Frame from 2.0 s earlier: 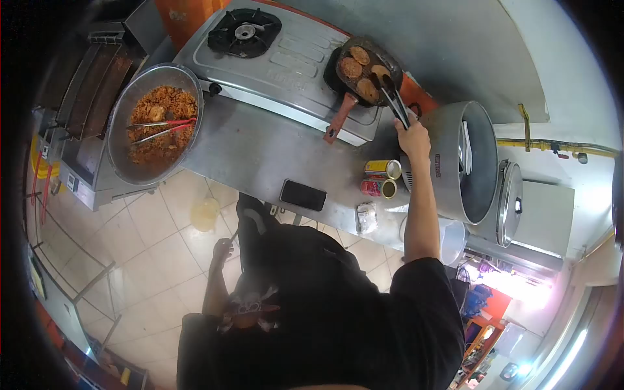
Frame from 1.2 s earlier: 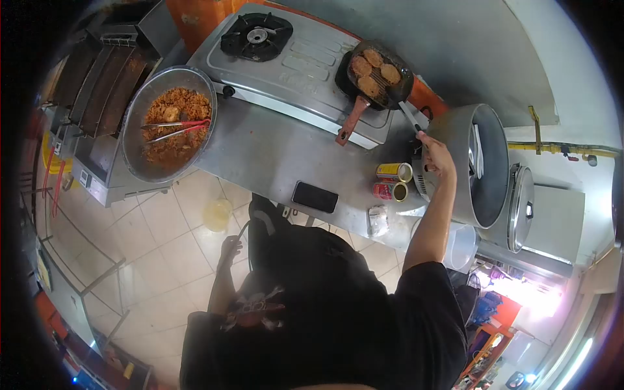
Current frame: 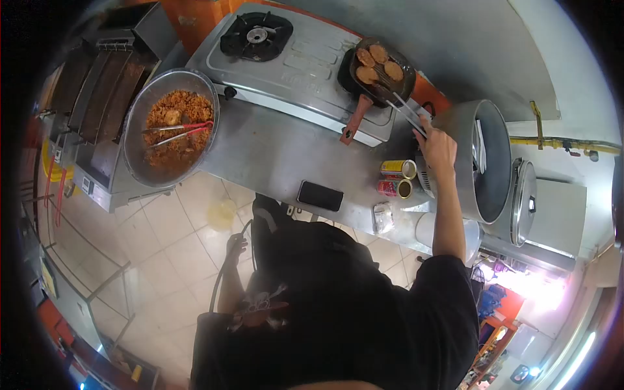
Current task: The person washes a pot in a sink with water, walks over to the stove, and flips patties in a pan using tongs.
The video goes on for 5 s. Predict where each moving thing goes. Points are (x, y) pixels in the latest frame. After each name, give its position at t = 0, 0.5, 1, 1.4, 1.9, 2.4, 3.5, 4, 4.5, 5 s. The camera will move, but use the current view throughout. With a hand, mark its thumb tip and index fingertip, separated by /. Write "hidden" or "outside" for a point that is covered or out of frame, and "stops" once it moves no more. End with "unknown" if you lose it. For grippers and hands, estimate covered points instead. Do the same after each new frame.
black-tipped metal tongs: (406, 111) (392, 80) (408, 108) (411, 109) (401, 108) (416, 105) (374, 128) (374, 128) hidden hidden
brown meat patty: (367, 75) (367, 75) (367, 75) (367, 75) (385, 79) (389, 86) hidden hidden hidden hidden
left hand: (240, 235)/(241, 234) (246, 184)/(246, 182) (348, 138)/(353, 144) (349, 137)/(353, 141) (328, 149)/(329, 151) (243, 209)/(244, 203) (245, 272)/(252, 268) (273, 257)/(272, 248) (296, 276)/(299, 261) (288, 265)/(299, 264)
right hand: (416, 134)/(421, 116) (403, 97)/(410, 88) (422, 129)/(430, 120) (429, 134)/(435, 113) (410, 133)/(422, 127) (429, 134)/(426, 136) (311, 244)/(305, 237) (334, 257)/(331, 242) (370, 297)/(365, 276) (368, 309)/(357, 278)

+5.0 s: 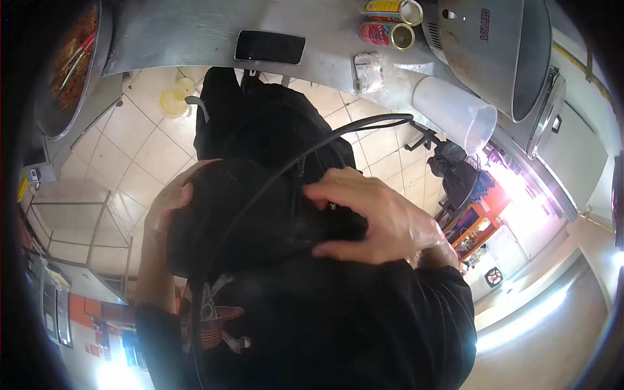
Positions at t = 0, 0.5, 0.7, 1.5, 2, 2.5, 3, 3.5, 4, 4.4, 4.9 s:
left hand: (186, 189)/(225, 164) (180, 183)/(222, 162) (179, 181)/(220, 160) (180, 181)/(205, 163) (180, 177)/(211, 156) (197, 161)/(208, 152) (218, 142)/(223, 125) (206, 144)/(219, 122) (223, 144)/(230, 132) (215, 167)/(216, 148) (207, 189)/(204, 174)
right hand: (324, 250)/(304, 194) (312, 239)/(295, 187) (309, 237)/(295, 186) (307, 235)/(295, 183) (299, 234)/(295, 179) (286, 201)/(281, 152) (246, 153)/(251, 147) (229, 198)/(210, 165) (272, 230)/(265, 223) (294, 183)/(293, 170) (289, 166)/(283, 156)

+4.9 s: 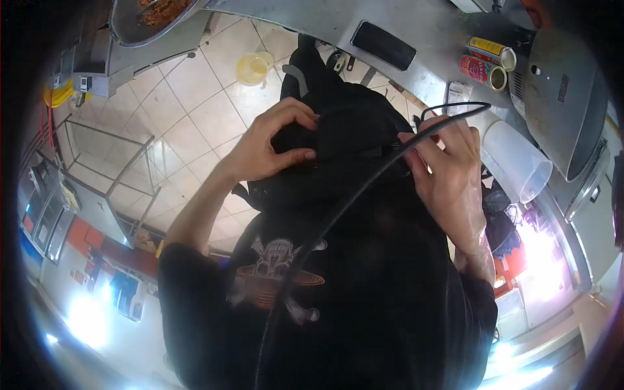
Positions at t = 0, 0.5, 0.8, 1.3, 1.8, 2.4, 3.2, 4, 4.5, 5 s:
left hand: (304, 149)/(311, 131) (317, 142)/(315, 120) (287, 126)/(280, 106) (280, 163)/(279, 154) (273, 140)/(273, 125) (176, 109)/(185, 91) (233, 46)/(224, 38) (280, 133)/(285, 129) (364, 27)/(363, 29) (303, 36)/(301, 46)
right hand: (413, 152)/(415, 140) (416, 146)/(417, 128) (400, 196)/(400, 171) (287, 164)/(292, 153) (355, 119)/(351, 96) (450, 137)/(472, 100) (434, 55)/(444, 47) outside (529, 16)/(545, 32) unknown

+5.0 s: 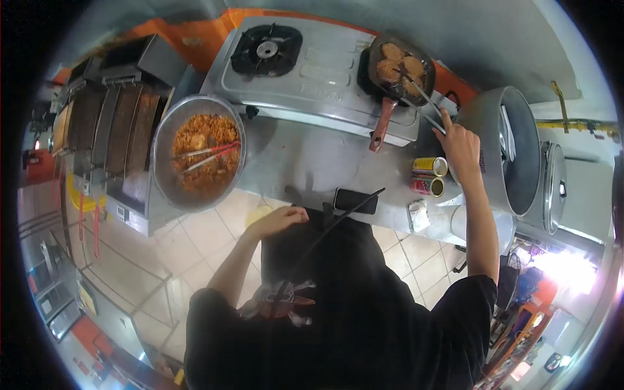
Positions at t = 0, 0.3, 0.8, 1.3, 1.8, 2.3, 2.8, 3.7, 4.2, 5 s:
black-tipped metal tongs: (424, 102) (413, 105) (412, 107) (420, 103) (421, 109) (414, 83) (419, 82) (410, 69) (423, 73) (428, 81)
left hand: (303, 219)/(303, 225) (270, 228)/(279, 235) (259, 256)/(274, 260) (269, 258)/(277, 263) (274, 237)/(286, 242) (273, 239)/(280, 245) (273, 247)/(279, 251) (276, 235)/(282, 238) (279, 241)/(281, 242) (283, 227)/(288, 236)
right hand: (437, 131)/(444, 111) (431, 131)/(442, 122) (431, 133)/(441, 112) (433, 125)/(436, 102) (438, 132)/(440, 106) (428, 111)/(435, 103) (436, 114)/(438, 111) (420, 88)/(433, 83) (442, 97)/(444, 98) (438, 99)/(451, 98)

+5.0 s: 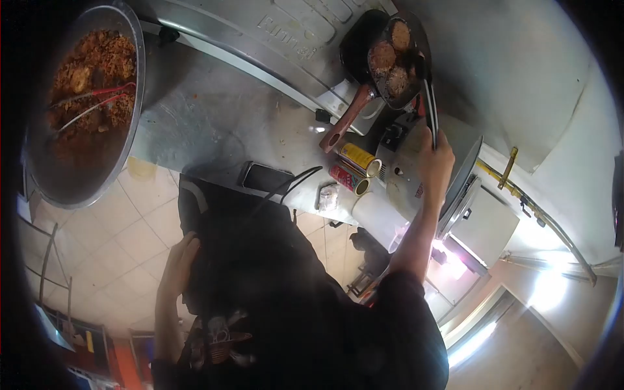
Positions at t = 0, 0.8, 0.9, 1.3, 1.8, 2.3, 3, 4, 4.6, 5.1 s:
black-tipped metal tongs: (430, 105) (426, 109) (426, 126) (420, 131) (428, 136) (413, 129) (418, 125) (425, 96) (418, 123) (430, 113)
brown meat patty: (413, 70) (414, 57) (415, 58) (415, 58) (415, 58) (415, 58) (415, 58) (418, 57) (415, 64) (429, 61)
brown meat patty: (396, 82) (396, 82) (396, 82) (408, 78) (410, 81) (396, 83) (398, 77) (399, 83) stops
left hand: (196, 240)/(196, 238) (192, 238)/(194, 232) (190, 237)/(192, 232) (200, 236)/(199, 230) (198, 239)/(197, 232) (198, 241)/(199, 233) (197, 247)/(199, 242) (332, 118)/(327, 124) (329, 121)/(328, 125) (328, 122)/(327, 125)
right hand: (428, 131)/(437, 131) (424, 136)/(435, 133) (427, 154)/(442, 147) (416, 162)/(428, 157) (428, 172)/(425, 171) (412, 158)/(416, 154) (414, 150)/(420, 146) (424, 125)/(439, 120) (421, 143)/(410, 139) (425, 141)/(437, 136)

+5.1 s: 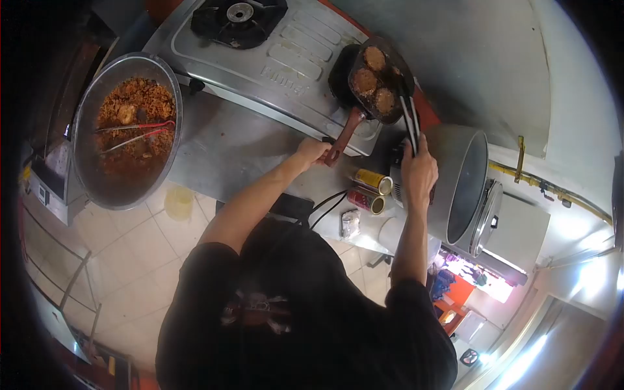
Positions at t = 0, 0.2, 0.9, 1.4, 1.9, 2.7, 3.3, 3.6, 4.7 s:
black-tipped metal tongs: (409, 117) (402, 114) (409, 109) (400, 109) (393, 94) (394, 90) (399, 136) (414, 128) (397, 121)
brown meat patty: (397, 74) (389, 73) (400, 75) (389, 73) (377, 55) stops
brown meat patty: (384, 101) (384, 101) (384, 101) (384, 101) (384, 101) (384, 101) (387, 100) (398, 85) (384, 76)
right hand: (411, 143)/(423, 137) (404, 140)/(416, 135) (408, 133)/(421, 129) (404, 134)/(419, 130) (397, 118)/(411, 110) (398, 114)/(412, 109) (404, 160)/(421, 152) (420, 153)/(429, 151) (401, 149)/(392, 151)

